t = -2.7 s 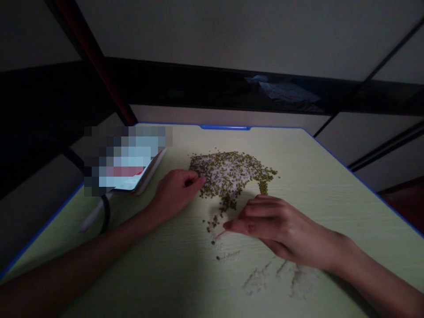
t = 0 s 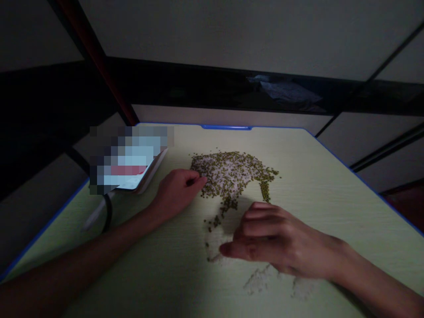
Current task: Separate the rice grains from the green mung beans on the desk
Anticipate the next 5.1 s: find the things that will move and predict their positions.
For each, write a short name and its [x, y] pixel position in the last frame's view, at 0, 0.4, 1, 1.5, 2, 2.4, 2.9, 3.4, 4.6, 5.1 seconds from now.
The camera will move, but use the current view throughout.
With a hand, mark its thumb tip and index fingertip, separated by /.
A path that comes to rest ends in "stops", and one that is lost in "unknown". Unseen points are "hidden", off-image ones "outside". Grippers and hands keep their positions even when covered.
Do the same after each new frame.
clear pink plastic protractor: [229, 251] [229, 248] [227, 255] [237, 277] [269, 284] [298, 288] [261, 249] [250, 207] [261, 198] [261, 198]
small heap of white rice grains: [284, 284] [284, 284] [284, 284] [289, 287] [294, 291] [296, 283] [298, 274] stops
right hand: [246, 252]/[219, 254] [245, 249]/[218, 250] [239, 255]/[217, 251] [251, 265]/[242, 286] [273, 268]/[274, 300] [296, 272]/[309, 306] [267, 239]/[262, 263] [259, 207]/[243, 203] [265, 200]/[248, 192] [262, 200]/[244, 193]

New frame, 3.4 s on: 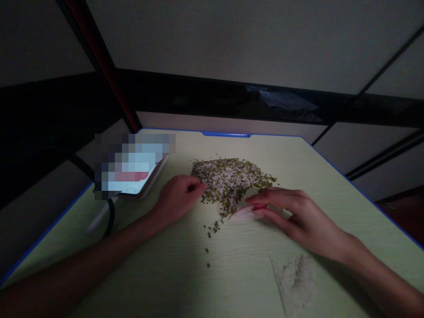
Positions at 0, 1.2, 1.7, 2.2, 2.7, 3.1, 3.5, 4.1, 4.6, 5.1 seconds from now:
clear pink plastic protractor: [249, 213] [260, 205] [260, 205] [258, 208] [259, 206] [263, 202] [258, 202] [257, 207] [255, 213] [256, 207]
right hand: [258, 213]/[243, 209] [264, 206]/[248, 199] [261, 206]/[244, 199] [260, 209]/[243, 202] [263, 209]/[246, 202] [267, 204]/[249, 195] [265, 205]/[246, 194] [262, 208]/[242, 202] [262, 213]/[240, 208] [260, 208]/[239, 199]

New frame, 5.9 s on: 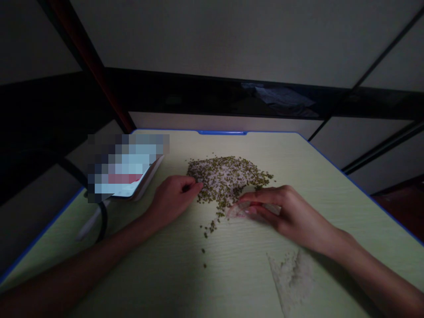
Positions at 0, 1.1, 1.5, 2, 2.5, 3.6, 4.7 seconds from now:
clear pink plastic protractor: [249, 210] [251, 218] [251, 213] [245, 216] [246, 212] [245, 206] [240, 214]
right hand: [254, 210]/[235, 207] [262, 217]/[240, 221] [257, 212]/[238, 208] [247, 215]/[227, 213] [252, 213]/[233, 210] [251, 207]/[231, 200] [250, 215]/[224, 210]

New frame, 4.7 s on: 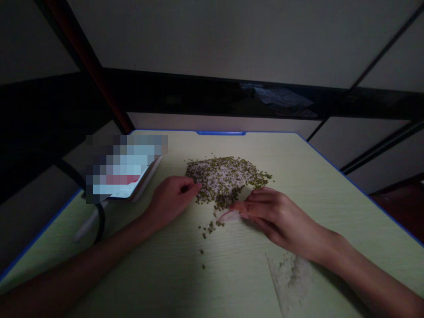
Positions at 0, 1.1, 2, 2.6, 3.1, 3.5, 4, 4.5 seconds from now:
right hand: [249, 216]/[223, 211] [250, 219]/[228, 216] [250, 210]/[231, 204] [248, 211]/[233, 206] [248, 212]/[232, 206] stops

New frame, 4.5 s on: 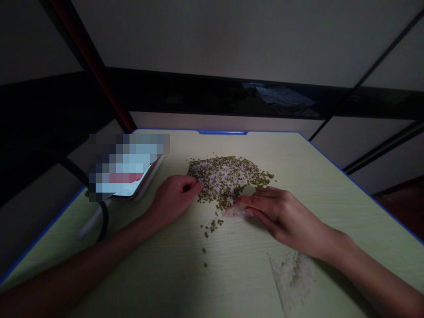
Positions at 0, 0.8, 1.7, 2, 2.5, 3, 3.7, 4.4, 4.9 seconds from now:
clear pink plastic protractor: [243, 210] [241, 215] [244, 228] [243, 224] [242, 236] [242, 220] [239, 222] [236, 217] [235, 223]
right hand: [251, 213]/[231, 206] [254, 217]/[230, 213] [255, 228]/[235, 233] [254, 223]/[229, 228] [254, 233]/[232, 240] [253, 221]/[231, 219] [249, 223]/[228, 219] [246, 221]/[227, 215] [249, 226]/[224, 225]

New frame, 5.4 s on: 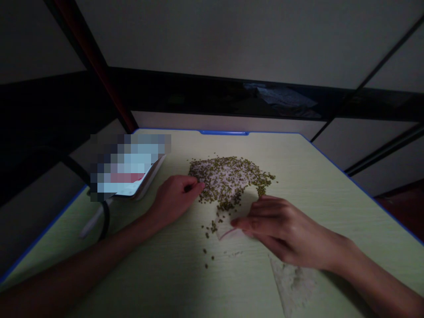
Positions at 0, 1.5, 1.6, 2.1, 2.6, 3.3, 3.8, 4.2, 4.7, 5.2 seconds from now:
clear pink plastic protractor: [237, 231] [236, 212] [235, 213] [232, 216] [234, 228] [239, 239] [236, 239] [234, 237] [234, 232] [231, 226]
right hand: [251, 234]/[229, 232] [247, 219]/[226, 209] [245, 217]/[226, 207] [245, 224]/[221, 217] [250, 228]/[225, 227] [260, 236]/[233, 244] [255, 238]/[228, 240] [250, 235]/[225, 238] [254, 233]/[227, 232] [242, 229]/[224, 222]

